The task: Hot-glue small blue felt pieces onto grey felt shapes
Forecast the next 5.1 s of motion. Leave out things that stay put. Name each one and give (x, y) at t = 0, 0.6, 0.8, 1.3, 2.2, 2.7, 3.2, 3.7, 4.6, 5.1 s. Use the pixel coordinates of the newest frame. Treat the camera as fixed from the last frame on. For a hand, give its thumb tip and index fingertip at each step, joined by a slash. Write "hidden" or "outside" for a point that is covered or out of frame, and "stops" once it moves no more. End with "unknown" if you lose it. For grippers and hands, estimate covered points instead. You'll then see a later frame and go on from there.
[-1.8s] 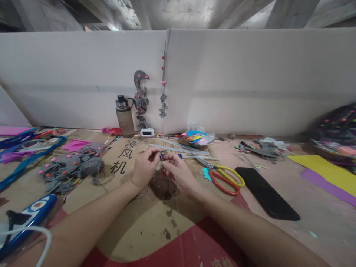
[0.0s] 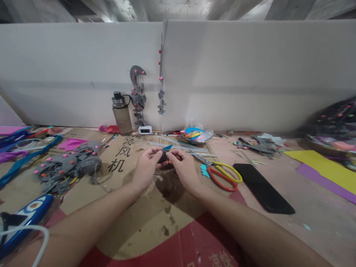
grey felt disc with blue piece and yarn: (164, 154) (164, 153) (164, 153) (166, 154) (166, 155) (166, 154) (164, 154) (162, 154) (130, 133) (120, 126)
left hand: (163, 151)/(163, 150) (162, 150)/(161, 151) (162, 150)/(160, 151) (164, 151)/(161, 152) (164, 151)/(165, 152) (164, 151)/(165, 151) (166, 155)/(164, 154) (164, 155)/(161, 155) (127, 127)/(120, 128) (113, 121)/(109, 123)
right hand: (168, 153)/(167, 156) (168, 153)/(168, 155) (170, 152)/(170, 154) (171, 151)/(170, 152) (172, 150)/(172, 154) (171, 151)/(171, 154) (167, 152)/(167, 155) (167, 155)/(161, 154) (156, 168)/(150, 171) (147, 180)/(143, 186)

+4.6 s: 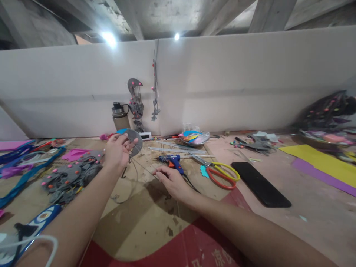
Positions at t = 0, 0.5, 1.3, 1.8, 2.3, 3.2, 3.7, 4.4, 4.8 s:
grey felt disc with blue piece and yarn: (132, 141) (122, 135) (141, 140) (158, 150) (161, 155) (155, 160) (150, 156) stops
left hand: (129, 135)/(122, 136) (115, 131)/(112, 133) (140, 139)/(135, 141) (160, 149)/(155, 150) (164, 153)/(159, 153) (153, 154)/(152, 155) (147, 150)/(146, 150) stops
right hand: (158, 172)/(153, 176) (150, 184)/(146, 190) (156, 172)/(155, 164) (162, 158)/(162, 154) (169, 154)/(167, 155) (158, 176)/(155, 177) (145, 208)/(148, 201) (170, 160)/(169, 156) (175, 169)/(178, 166)

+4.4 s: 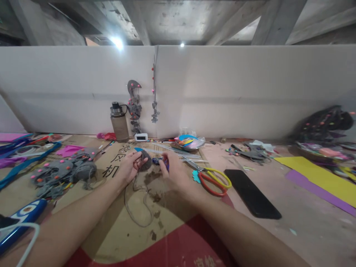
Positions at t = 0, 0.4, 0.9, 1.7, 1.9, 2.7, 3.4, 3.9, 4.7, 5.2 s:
grey felt disc with blue piece and yarn: (144, 159) (142, 158) (147, 156) (143, 154) (143, 154) (144, 153) (143, 153) (162, 175) (161, 168) (158, 166)
blue hot glue gun: (163, 162) (166, 164) (174, 148) (161, 157) (160, 157) (160, 157) (161, 155) (165, 157) (168, 162) (167, 162)
left hand: (140, 153)/(139, 154) (141, 152)/(139, 152) (147, 153)/(146, 153) (146, 152)/(145, 154) (146, 152)/(145, 154) (146, 152)/(145, 154) (145, 151)/(144, 152) (162, 175)/(167, 169) (161, 165)/(159, 167) (159, 163)/(157, 165)
right hand: (161, 162)/(160, 158) (166, 172)/(170, 169) (167, 160)/(171, 151) (158, 166)/(159, 159) (158, 166)/(159, 159) (158, 166)/(159, 158) (160, 164)/(160, 157) (165, 164)/(166, 166) (165, 167)/(169, 168) (165, 166)/(169, 166)

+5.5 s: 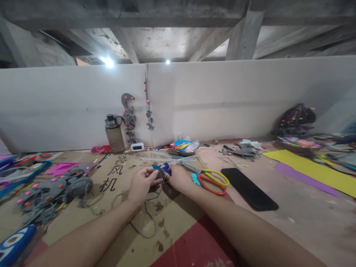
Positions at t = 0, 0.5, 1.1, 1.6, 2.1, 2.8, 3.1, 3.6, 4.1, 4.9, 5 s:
grey felt disc with blue piece and yarn: (159, 172) (159, 174) (147, 158) (134, 150) (138, 161) (151, 160) (153, 161) (156, 165) (157, 166) (158, 169) (158, 169)
blue hot glue gun: (166, 168) (165, 169) (162, 176) stops
left hand: (160, 170)/(158, 173) (160, 170)/(157, 173) (147, 155)/(145, 156) (133, 145)/(131, 147) (139, 154)/(137, 155) (152, 160)/(151, 159) (152, 163)/(152, 161) (159, 163)/(158, 164) (157, 163)/(154, 163) (158, 166)/(156, 165) (159, 167)/(157, 166)
right hand: (164, 172)/(169, 172) (165, 173)/(169, 171) (163, 163)/(164, 156) (151, 165)/(150, 171) (178, 184)/(182, 190) (154, 167)/(158, 164) (153, 170)/(157, 167) (159, 164)/(160, 166) (162, 162)/(163, 164) (162, 165)/(163, 167) (162, 166)/(164, 167)

